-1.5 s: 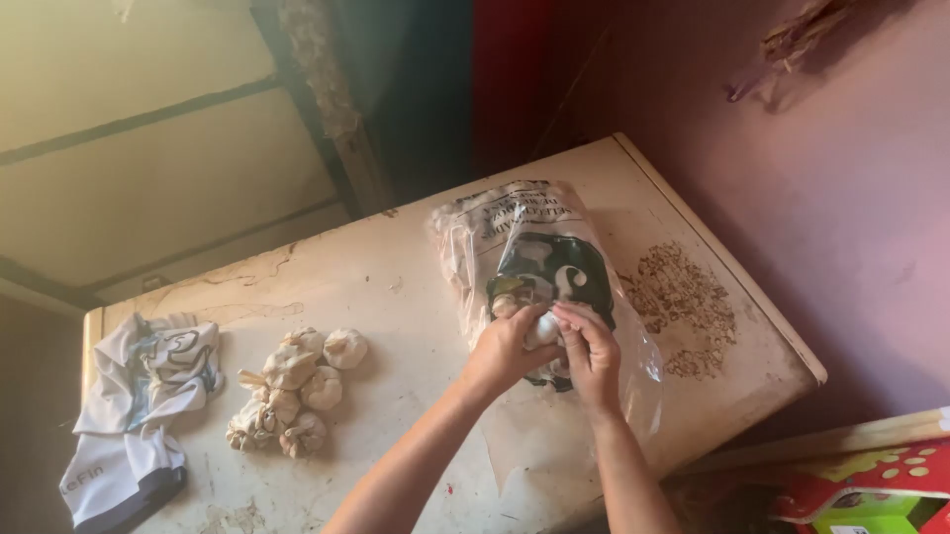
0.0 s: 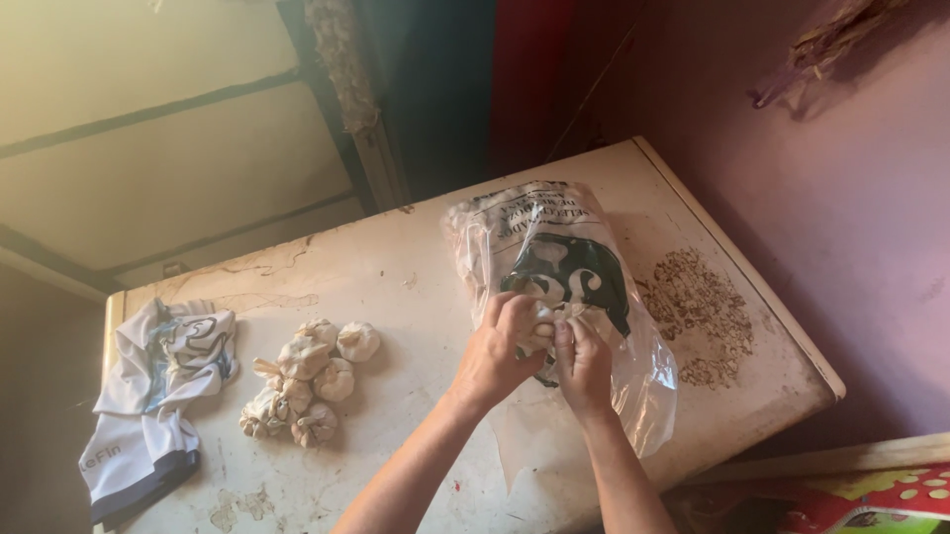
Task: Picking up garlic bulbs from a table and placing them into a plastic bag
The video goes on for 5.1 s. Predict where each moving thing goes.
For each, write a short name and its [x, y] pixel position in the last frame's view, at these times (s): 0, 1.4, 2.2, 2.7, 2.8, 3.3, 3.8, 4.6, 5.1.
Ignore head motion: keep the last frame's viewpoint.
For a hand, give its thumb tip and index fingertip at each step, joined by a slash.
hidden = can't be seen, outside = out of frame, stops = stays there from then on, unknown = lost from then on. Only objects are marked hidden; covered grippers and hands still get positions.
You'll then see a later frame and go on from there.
white garlic bulb: [540, 328] hidden hidden [360, 405] stops
large white garlic bulb: hidden hidden hidden [559, 306] [560, 311] [523, 345] [367, 421] [259, 468] [259, 468]
left hand: [542, 355]/[533, 298] [375, 402]/[373, 386] [418, 422]/[408, 390] [447, 411]/[438, 377] [470, 402]/[461, 359] [536, 382]/[515, 317] [389, 437]/[349, 395] [283, 457]/[205, 445] [425, 407]/[396, 364]
right hand: [560, 322]/[554, 342] [553, 335]/[556, 325] [531, 304]/[546, 281] [556, 301]/[581, 281] [580, 299]/[569, 308] [547, 342]/[535, 307] [535, 370]/[526, 357] [543, 321]/[510, 299] [525, 336]/[532, 309]

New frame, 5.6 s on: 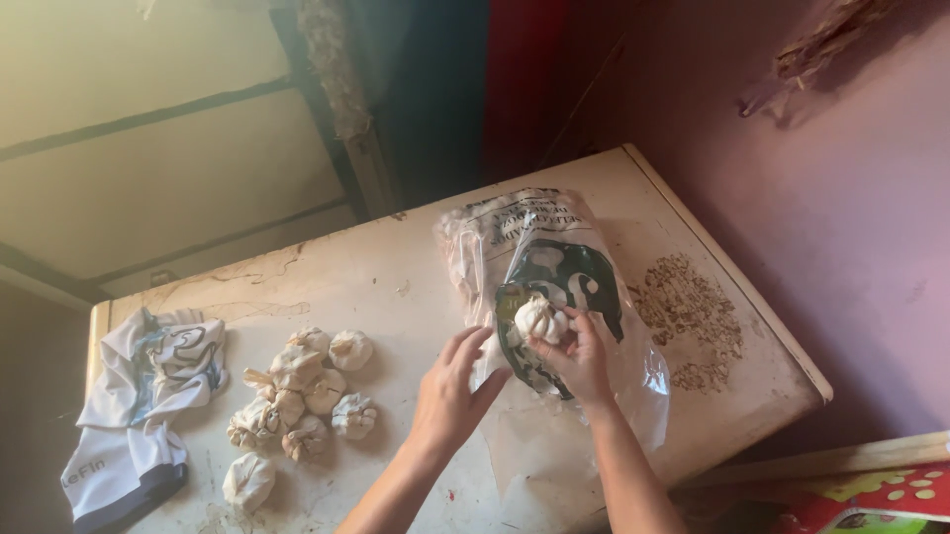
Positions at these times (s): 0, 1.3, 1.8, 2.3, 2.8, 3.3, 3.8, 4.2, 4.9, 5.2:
white garlic bulb with exposed cloves: [540, 320] [550, 333] [574, 323] [543, 319] [543, 333] [542, 334] [550, 340] [543, 338] [535, 338] [530, 330]
left hand: [506, 371]/[491, 332] [542, 353]/[547, 335] [536, 352]/[533, 301] [558, 340]/[530, 306] [542, 362]/[541, 309] [535, 362]/[534, 312] [548, 366]/[540, 314] [552, 352]/[538, 313] [548, 349]/[528, 314] [527, 328]/[512, 309]
right hand: [534, 341]/[550, 311] [555, 332]/[552, 316] [552, 341]/[580, 303] [558, 354]/[570, 313] [549, 337]/[553, 310] [559, 323]/[548, 314] [567, 316]/[552, 333] [569, 314]/[559, 333] [573, 313]/[560, 323] [568, 322]/[564, 308]

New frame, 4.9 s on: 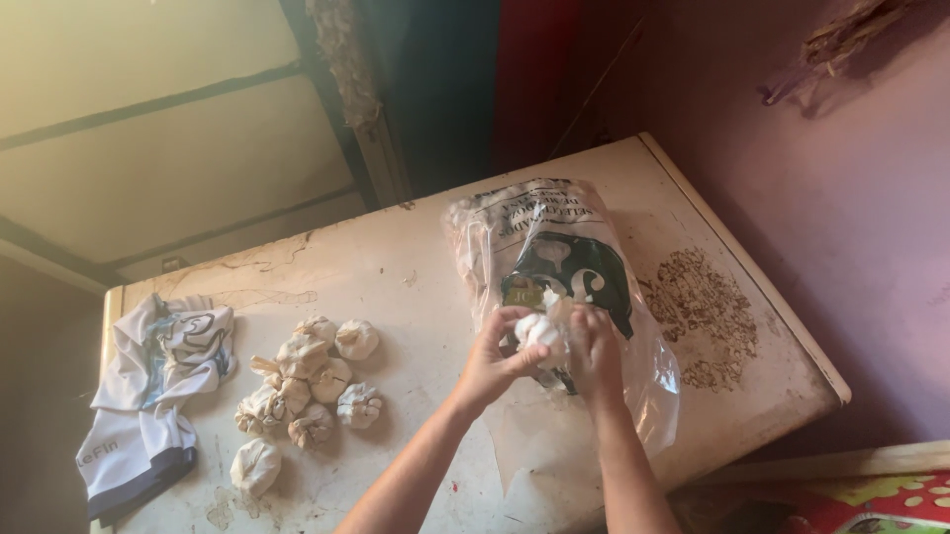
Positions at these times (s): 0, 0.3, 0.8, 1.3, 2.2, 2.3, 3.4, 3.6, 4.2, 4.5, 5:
white garlic bulb with exposed cloves: [539, 335] [534, 327] [534, 325] [535, 340] [520, 337] [524, 339] [525, 335] [525, 338] [531, 326] [530, 333] [523, 326]
left hand: [552, 347]/[533, 310] [531, 325]/[517, 304] [544, 333]/[532, 304] [553, 357]/[541, 322] [528, 336]/[527, 310] [532, 337]/[530, 315] [542, 335]/[530, 312] [539, 331]/[534, 314] [515, 314]/[533, 310] [527, 324]/[535, 310] [537, 358]/[516, 290]
right hand: [579, 311]/[566, 320] [574, 319]/[570, 305] [547, 326]/[542, 319] [559, 316]/[556, 338] [557, 324]/[577, 308] [575, 330]/[558, 311] [554, 334]/[550, 340] [568, 329]/[558, 339] [532, 349]/[551, 312] [549, 338]/[550, 328] [542, 340]/[562, 313]

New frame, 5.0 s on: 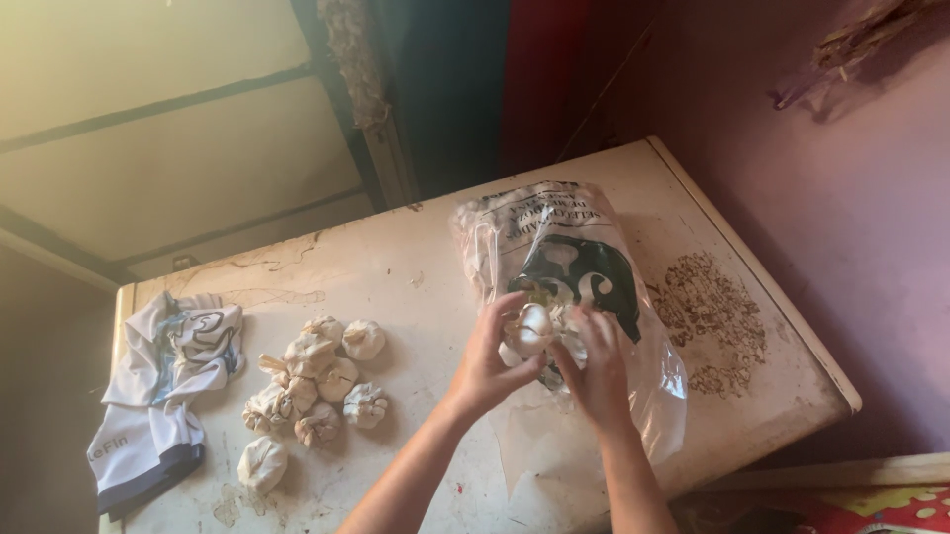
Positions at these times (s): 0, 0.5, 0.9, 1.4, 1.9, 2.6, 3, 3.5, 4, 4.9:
white garlic bulb with exposed cloves: [530, 329] [545, 342] [550, 337] [538, 337] [388, 377] [310, 401] [319, 398] [329, 401] stops
left hand: [544, 361]/[522, 293] [538, 364]/[561, 325] [537, 372]/[536, 304] [548, 371]/[528, 310] [407, 396]/[378, 359] [358, 416]/[328, 385] [364, 411]/[341, 381] [392, 417]/[375, 391] [398, 431]/[387, 404] [578, 340]/[565, 297]
right hand: [549, 344]/[569, 316] [557, 333]/[551, 329] [583, 328]/[562, 325] [571, 322]/[576, 316] [576, 348]/[588, 321] [581, 345]/[588, 323] [560, 346]/[540, 333] [612, 340]/[613, 317] [598, 344]/[595, 312] [576, 321]/[579, 302]

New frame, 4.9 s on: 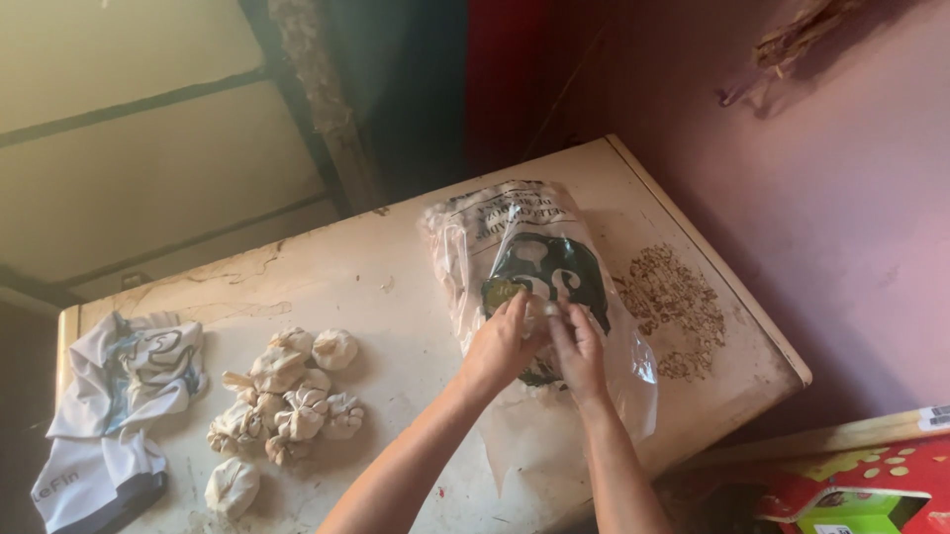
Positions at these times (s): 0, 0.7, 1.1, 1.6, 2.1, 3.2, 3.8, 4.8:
white garlic bulb: [540, 317] [506, 332] [291, 433] [247, 450] [244, 462] [284, 486] stops
white garlic bulb: hidden hidden hidden hidden hidden hidden [522, 316] [470, 365]
left hand: [548, 334]/[534, 293] [530, 365]/[495, 313] [336, 441]/[275, 415] [285, 466]/[230, 433] [270, 480]/[219, 444] [314, 498]/[275, 460] [316, 490]/[269, 447] [323, 465]/[279, 440]
right hand: [546, 316]/[548, 297] [566, 337]/[560, 312] [566, 345]/[561, 330] [549, 349]/[549, 327] [527, 335]/[524, 314] [527, 328]/[497, 322] [510, 329]/[507, 317] [475, 383]/[473, 371]

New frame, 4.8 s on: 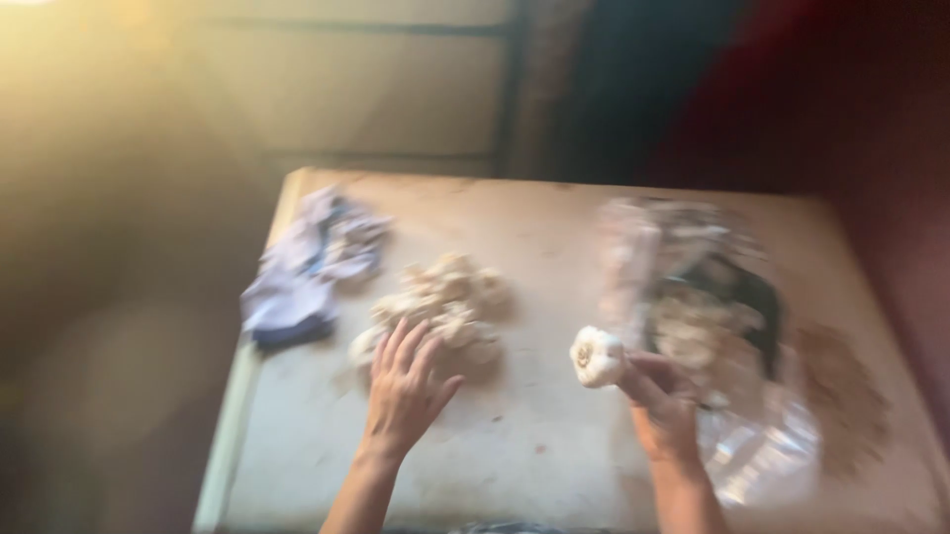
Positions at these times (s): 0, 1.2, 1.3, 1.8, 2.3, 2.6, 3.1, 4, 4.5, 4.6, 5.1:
white garlic bulb: [597, 356] [398, 348] stops
white garlic bulb: hidden hidden hidden hidden [672, 306] [671, 308] [719, 338] [715, 340] [696, 336] [700, 331] [711, 334]
left hand: [460, 377]/[440, 338] [457, 369]/[448, 347] [492, 365]/[490, 340] [459, 363]/[462, 329] [484, 375]/[495, 350] [512, 390]/[517, 360] [714, 372]/[711, 320] [764, 362]/[717, 320] [703, 303]/[692, 318] [704, 295]/[686, 316] [722, 317]/[704, 315]
right hand: [624, 370]/[626, 359] [691, 323]/[680, 307] [678, 316]/[675, 319] [708, 223]/[726, 228] [668, 291]/[695, 293] [681, 324]/[680, 335] [749, 338]/[738, 333] [743, 332]/[723, 336] [715, 340]/[721, 338] [718, 343]/[731, 329] [727, 333]/[714, 331]

